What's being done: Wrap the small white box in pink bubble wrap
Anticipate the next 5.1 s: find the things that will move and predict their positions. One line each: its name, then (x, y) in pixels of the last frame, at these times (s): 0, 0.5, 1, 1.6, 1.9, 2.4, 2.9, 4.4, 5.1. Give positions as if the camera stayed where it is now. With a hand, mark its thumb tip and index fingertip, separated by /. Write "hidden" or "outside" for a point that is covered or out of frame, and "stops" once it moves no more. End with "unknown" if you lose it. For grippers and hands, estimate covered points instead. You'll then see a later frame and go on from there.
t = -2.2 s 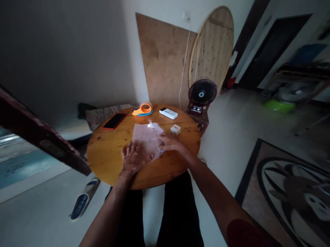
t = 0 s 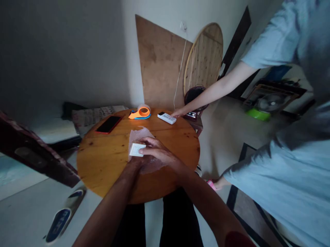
small white box: (137, 150) (156, 142) (152, 146) stops
right hand: (140, 153)/(137, 143) (156, 144)/(155, 138) (153, 150)/(152, 140) (154, 152)/(151, 139) (154, 152)/(152, 139) (155, 147)/(155, 136) (156, 145)/(157, 135) (161, 141)/(159, 135) (162, 137)/(159, 136)

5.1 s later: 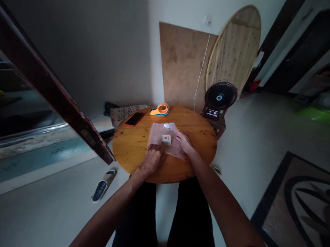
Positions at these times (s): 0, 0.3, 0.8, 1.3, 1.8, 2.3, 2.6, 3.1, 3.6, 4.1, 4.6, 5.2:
pink bubble wrap sheet: (166, 141) (167, 135) (166, 135) (166, 136) (166, 136) (165, 137) (166, 137) (165, 137) (165, 137) (163, 137) stops
left hand: (163, 153)/(164, 155) (163, 141)/(163, 143) (166, 137)/(163, 137) (167, 137)/(163, 138) (167, 137)/(163, 138) (167, 137)/(164, 138) (166, 138)/(163, 139) (166, 137)/(164, 138) (167, 137)/(164, 137) (162, 138)/(161, 135) (152, 143)/(150, 141) (159, 139)/(155, 141)
right hand: (177, 131)/(174, 130) (177, 137)/(173, 130) (172, 136)/(173, 137) (171, 136)/(171, 137) (172, 137)/(171, 137) (172, 135)/(172, 136) (172, 135)/(173, 136) (172, 135)/(173, 137) (173, 137)/(171, 136) (167, 143)/(165, 142) (167, 143)/(163, 140) (167, 142)/(163, 140)

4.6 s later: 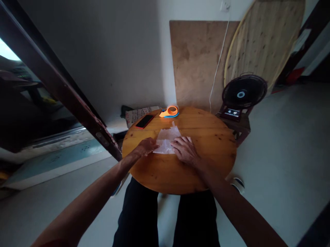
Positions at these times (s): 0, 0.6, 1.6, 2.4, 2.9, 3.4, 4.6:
pink bubble wrap sheet: (167, 141) (169, 140) (175, 140) (177, 140) (176, 140) (171, 138) (169, 138)
left hand: (159, 148)/(156, 146) (165, 144)/(162, 145) (171, 148)/(174, 149) (172, 150)/(176, 148) (173, 151)/(176, 149) (173, 150)/(177, 148) (172, 143)/(170, 148)
right hand: (174, 149)/(169, 144) (174, 148)/(169, 145) (179, 145)/(178, 136) (184, 143)/(187, 138) (182, 142)/(183, 145) (176, 139)/(176, 141) unknown

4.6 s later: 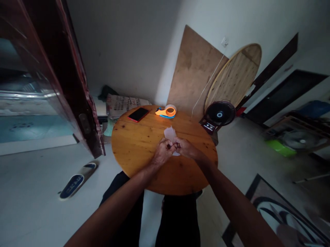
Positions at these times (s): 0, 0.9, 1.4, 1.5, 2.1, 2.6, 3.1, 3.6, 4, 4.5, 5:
left hand: (175, 145)/(172, 149) (173, 148)/(173, 145) (174, 148)/(174, 143) (173, 148)/(174, 142) (174, 148)/(174, 143) (174, 148)/(175, 140) (175, 148)/(176, 144) (175, 148)/(176, 144) (174, 149)/(176, 145) (173, 148)/(176, 144) (173, 147)/(171, 138)

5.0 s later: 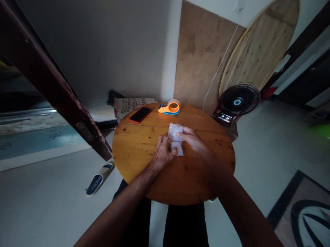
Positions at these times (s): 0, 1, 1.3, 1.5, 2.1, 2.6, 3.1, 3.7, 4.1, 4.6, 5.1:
pink bubble wrap sheet: (176, 139) (176, 152) (175, 154) (176, 154) (178, 153) (174, 153) (175, 154) (176, 156) (175, 154) (174, 150) (174, 150)
left hand: (175, 148)/(173, 138) (172, 150)/(176, 147) (169, 158)/(177, 149) (170, 156)/(177, 147) (177, 154)/(177, 149) (177, 154)/(176, 142) (177, 154)/(175, 147) (178, 153)/(176, 150) (178, 149)/(177, 150) (174, 143)/(175, 147) (175, 148)/(175, 143)
right hand: (177, 134)/(175, 132) (181, 155)/(175, 149) (181, 161)/(174, 152) (182, 160)/(173, 152) (184, 153)/(180, 146) (176, 153)/(174, 145) (176, 156)/(175, 146) (178, 154)/(175, 147) (179, 151)/(176, 144) (176, 153)/(176, 142) (177, 152)/(175, 147)

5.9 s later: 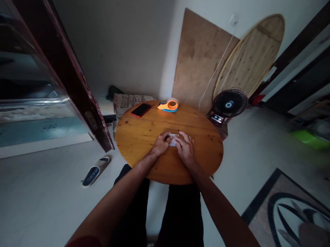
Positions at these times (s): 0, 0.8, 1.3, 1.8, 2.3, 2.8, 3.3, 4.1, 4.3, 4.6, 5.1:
left hand: (173, 138)/(173, 136) (164, 132)/(163, 130) (170, 135)/(168, 134) (173, 139)/(170, 137) (173, 140)/(173, 135) (174, 140)/(174, 135) (173, 139)/(173, 135) (174, 139)/(177, 136) stops
right hand: (176, 142)/(174, 138) (185, 140)/(182, 136) (183, 140)/(180, 136) (180, 133)/(179, 130) (175, 127)/(174, 129) (177, 129)/(176, 131) (177, 135)/(175, 137) (176, 133)/(173, 131) (176, 135)/(172, 131) stops

